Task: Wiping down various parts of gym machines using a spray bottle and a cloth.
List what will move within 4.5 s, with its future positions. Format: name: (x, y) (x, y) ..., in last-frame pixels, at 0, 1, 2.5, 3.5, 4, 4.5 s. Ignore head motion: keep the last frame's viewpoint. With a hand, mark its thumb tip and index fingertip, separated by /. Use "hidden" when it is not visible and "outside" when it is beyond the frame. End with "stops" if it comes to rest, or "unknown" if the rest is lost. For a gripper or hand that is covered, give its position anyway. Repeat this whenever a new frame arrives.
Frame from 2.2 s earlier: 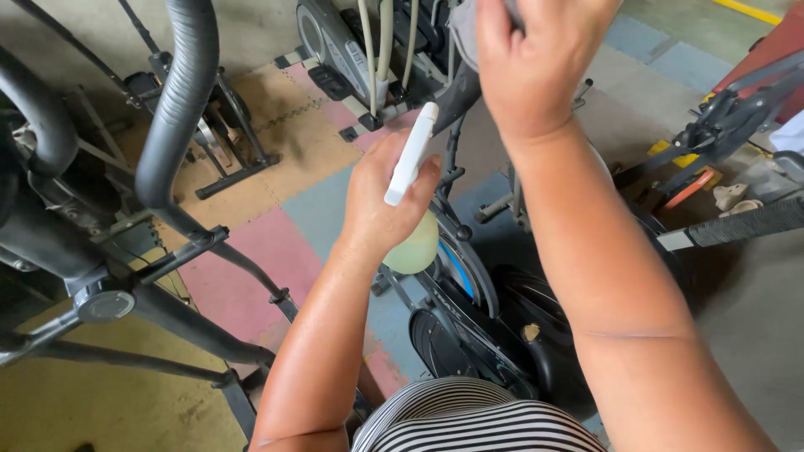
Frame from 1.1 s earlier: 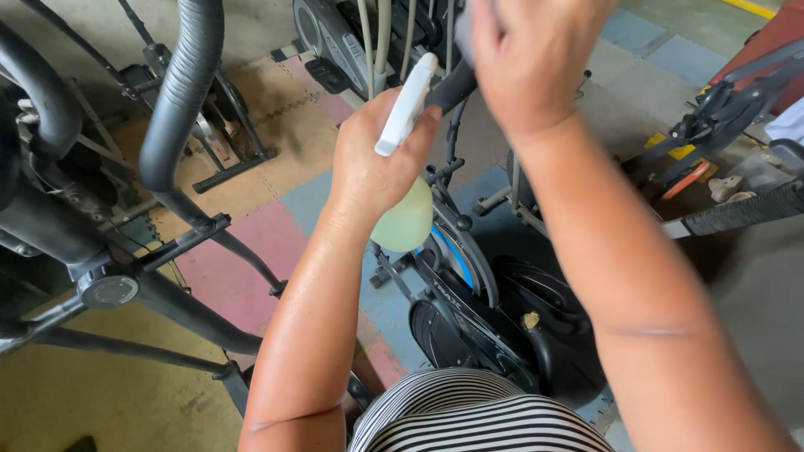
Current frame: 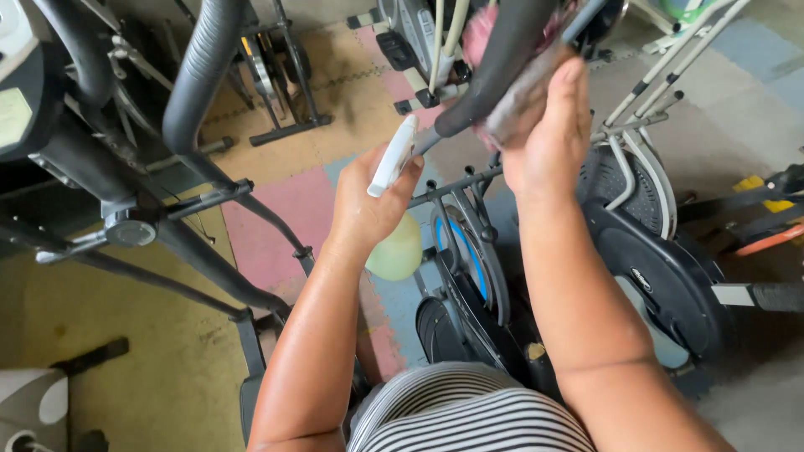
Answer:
spray bottle with white nozzle and yellow-green liquid: (394, 220) (443, 228) (444, 163) (404, 203) (375, 228) (403, 236)
gray and pink cleaning cloth: (518, 85) (490, 40) outside outside (469, 90) (424, 131)
left hand: (418, 162)/(408, 160) (456, 162)/(436, 153) (476, 117)/(501, 81) (426, 154)/(446, 121) (384, 186)/(391, 164) (408, 202)/(411, 185)
right hand: (565, 76)/(531, 65) outside/(506, 14) outside outside (439, 84)/(460, 70) (405, 139)/(409, 135)

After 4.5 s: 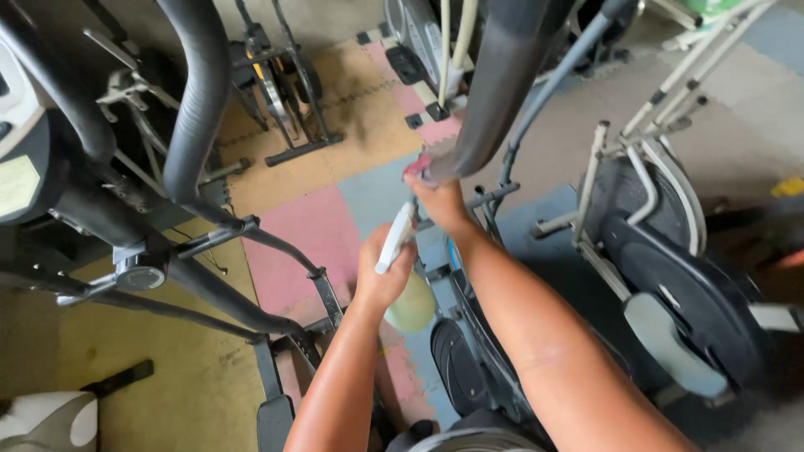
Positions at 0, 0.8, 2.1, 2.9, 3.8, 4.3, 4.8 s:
spray bottle with white nozzle and yellow-green liquid: (406, 282) (435, 280) hidden (409, 273) (467, 327) (455, 353) (456, 355)
gray and pink cleaning cloth: (427, 167) (469, 191) (431, 156) (443, 202) (500, 239) (503, 277) (487, 310)
left hand: (410, 247)/(412, 228) (430, 247)/(428, 231) (405, 234)/(401, 229) (412, 251)/(413, 247) (474, 305)/(473, 298) (463, 329)/(465, 322) (464, 338)/(465, 332)
right hand: (408, 175)/(412, 171) (449, 187)/(444, 188) (454, 149)/(426, 159) (436, 214)/(433, 211) (495, 256)/(492, 244) (503, 290)/(509, 276) (483, 328)/(486, 311)

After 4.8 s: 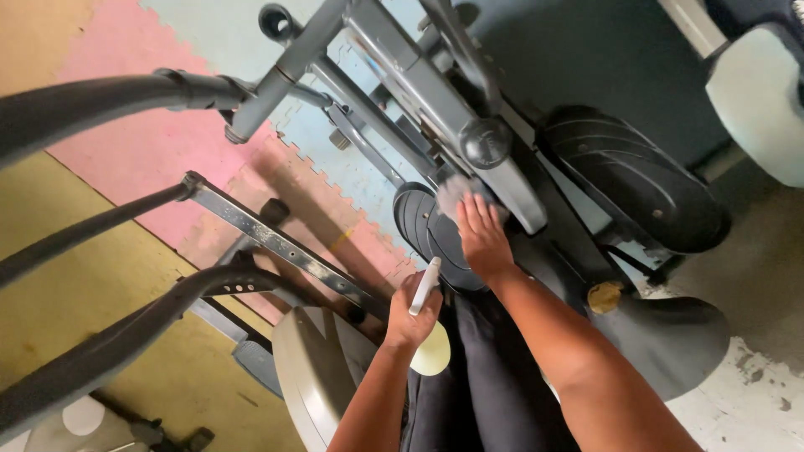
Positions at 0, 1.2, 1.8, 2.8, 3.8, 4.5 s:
spray bottle with white nozzle and yellow-green liquid: (427, 329) (467, 379) (503, 444) outside (479, 387) (466, 317)
gray and pink cleaning cloth: (462, 197) (560, 312) (647, 405) (634, 340) (516, 337) (465, 260)
left hand: (434, 294)/(433, 273) (492, 348)/(496, 331) (543, 411)/(550, 387) (630, 449)/(626, 427) (484, 354)/(478, 346) (465, 297)/(459, 286)
right hand: (462, 229)/(460, 201) (556, 340)/(569, 313) (629, 422)/(663, 401) (615, 373)/(635, 339) (525, 346)/(529, 335) (469, 266)/(468, 257)

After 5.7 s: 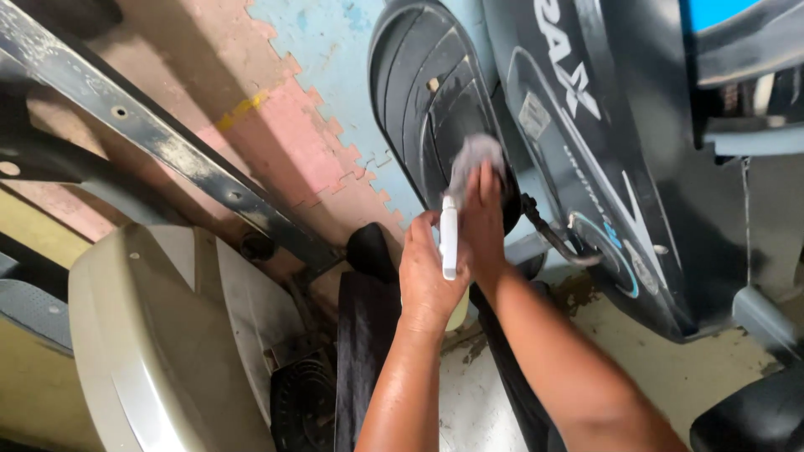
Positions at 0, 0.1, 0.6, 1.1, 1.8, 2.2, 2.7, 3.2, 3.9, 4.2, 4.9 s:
spray bottle with white nozzle and yellow-green liquid: (451, 276) (449, 277) (443, 274) (431, 272) (427, 261) (408, 262) (405, 265) (403, 236) (412, 244) (408, 242) (400, 246)
gray and pink cleaning cloth: (476, 163) (462, 133) (467, 168) (408, 97) (403, 42) (418, 153) (395, 103) (410, 149) (405, 36) (446, 97) (397, 56)
left hand: (460, 247)/(433, 216) (458, 247)/(431, 215) (453, 239)/(424, 212) (436, 235)/(410, 206) (430, 223)/(406, 194) (411, 222)/(391, 194) (409, 222)/(393, 206) (408, 186)/(391, 185) (414, 194)/(392, 181) (412, 194)/(392, 180) (404, 195)/(385, 179)
right hand: (453, 201)/(475, 167) (453, 172)/(465, 129) (449, 206)/(464, 169) (401, 135)/(391, 102) (400, 85)/(392, 39) (413, 198)/(397, 172) (392, 142)/(380, 106) (405, 184)/(401, 153) (395, 82)/(410, 30) (434, 125)/(460, 86) (392, 105)/(379, 47)

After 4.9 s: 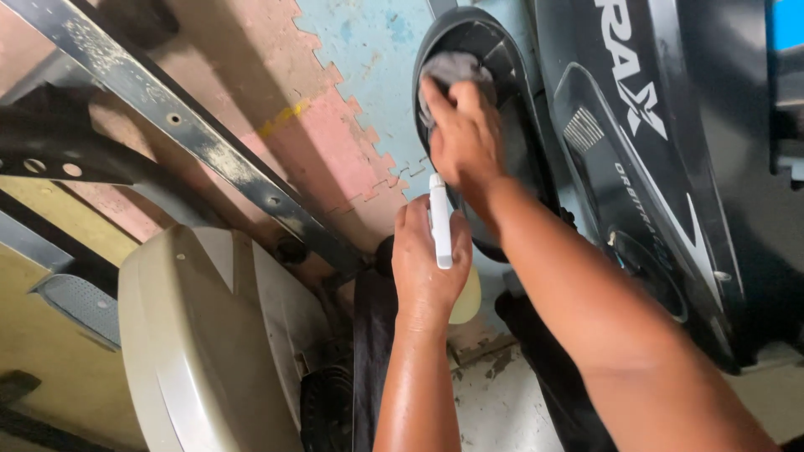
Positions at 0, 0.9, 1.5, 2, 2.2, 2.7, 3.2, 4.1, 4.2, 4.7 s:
spray bottle with white nozzle and yellow-green liquid: (452, 267) (446, 272) (465, 283) (458, 284) (452, 283) (472, 370) (453, 369) (465, 374) (475, 350) (422, 222)
gray and pink cleaning cloth: (454, 79) (399, 82) (554, 159) (441, 47) (449, 133) (521, 230) (465, 228) (502, 232) (499, 219) outside
left hand: (460, 217)/(439, 200) (451, 223)/(428, 205) (470, 234)/(450, 219) (464, 237)/(443, 222) (458, 235)/(439, 220) (482, 332)/(466, 315) (463, 327)/(448, 305) (479, 329)/(460, 299) (488, 304)/(464, 273) (430, 173)/(404, 140)
right hand: (444, 125)/(437, 70) (415, 121)/(401, 97) (554, 195)/(568, 155) (463, 73)/(449, 30) (460, 180)/(439, 154) (523, 264)/(521, 249) (475, 248)/(461, 222) (506, 270)/(494, 242) (503, 252)/(495, 225) outside

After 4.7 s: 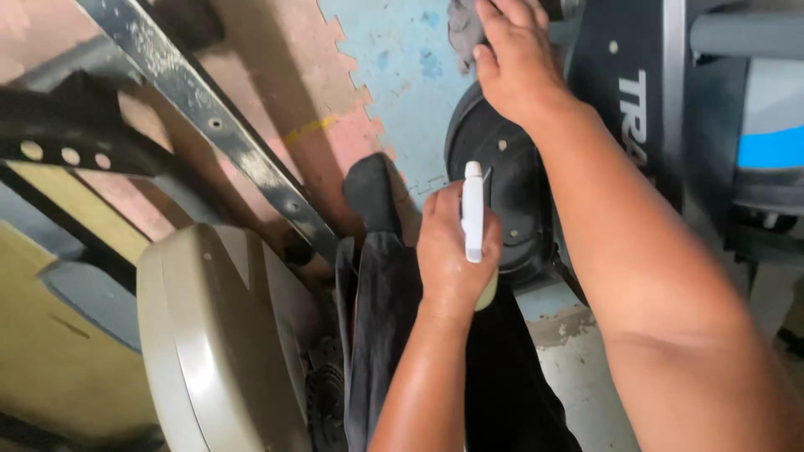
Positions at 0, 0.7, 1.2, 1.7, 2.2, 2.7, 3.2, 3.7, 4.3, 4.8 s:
spray bottle with white nozzle and yellow-green liquid: (477, 254) (490, 191) (474, 183) (465, 197) (474, 219) (479, 224) (470, 237) (475, 249) (519, 284) (542, 358)
gray and pink cleaning cloth: (467, 31) outside outside outside (485, 43) outside (558, 126) (556, 65) outside (574, 80)
left hand: (488, 214)/(467, 183) (499, 150)/(481, 118) (482, 137)/(463, 107) (474, 150)/(453, 118) (484, 173)/(466, 141) (485, 176)/(471, 141) (479, 187)/(465, 154) (492, 209)/(478, 174) (559, 258)/(555, 219) (577, 336)/(567, 295)
right hand: (481, 48)/(479, 3) (471, 9)/outside outside outside (481, 65)/(483, 54) (613, 17)/outside (571, 167)/(576, 137) (557, 143)/(556, 96) (610, 99)/(606, 35) (594, 147)/(592, 99)

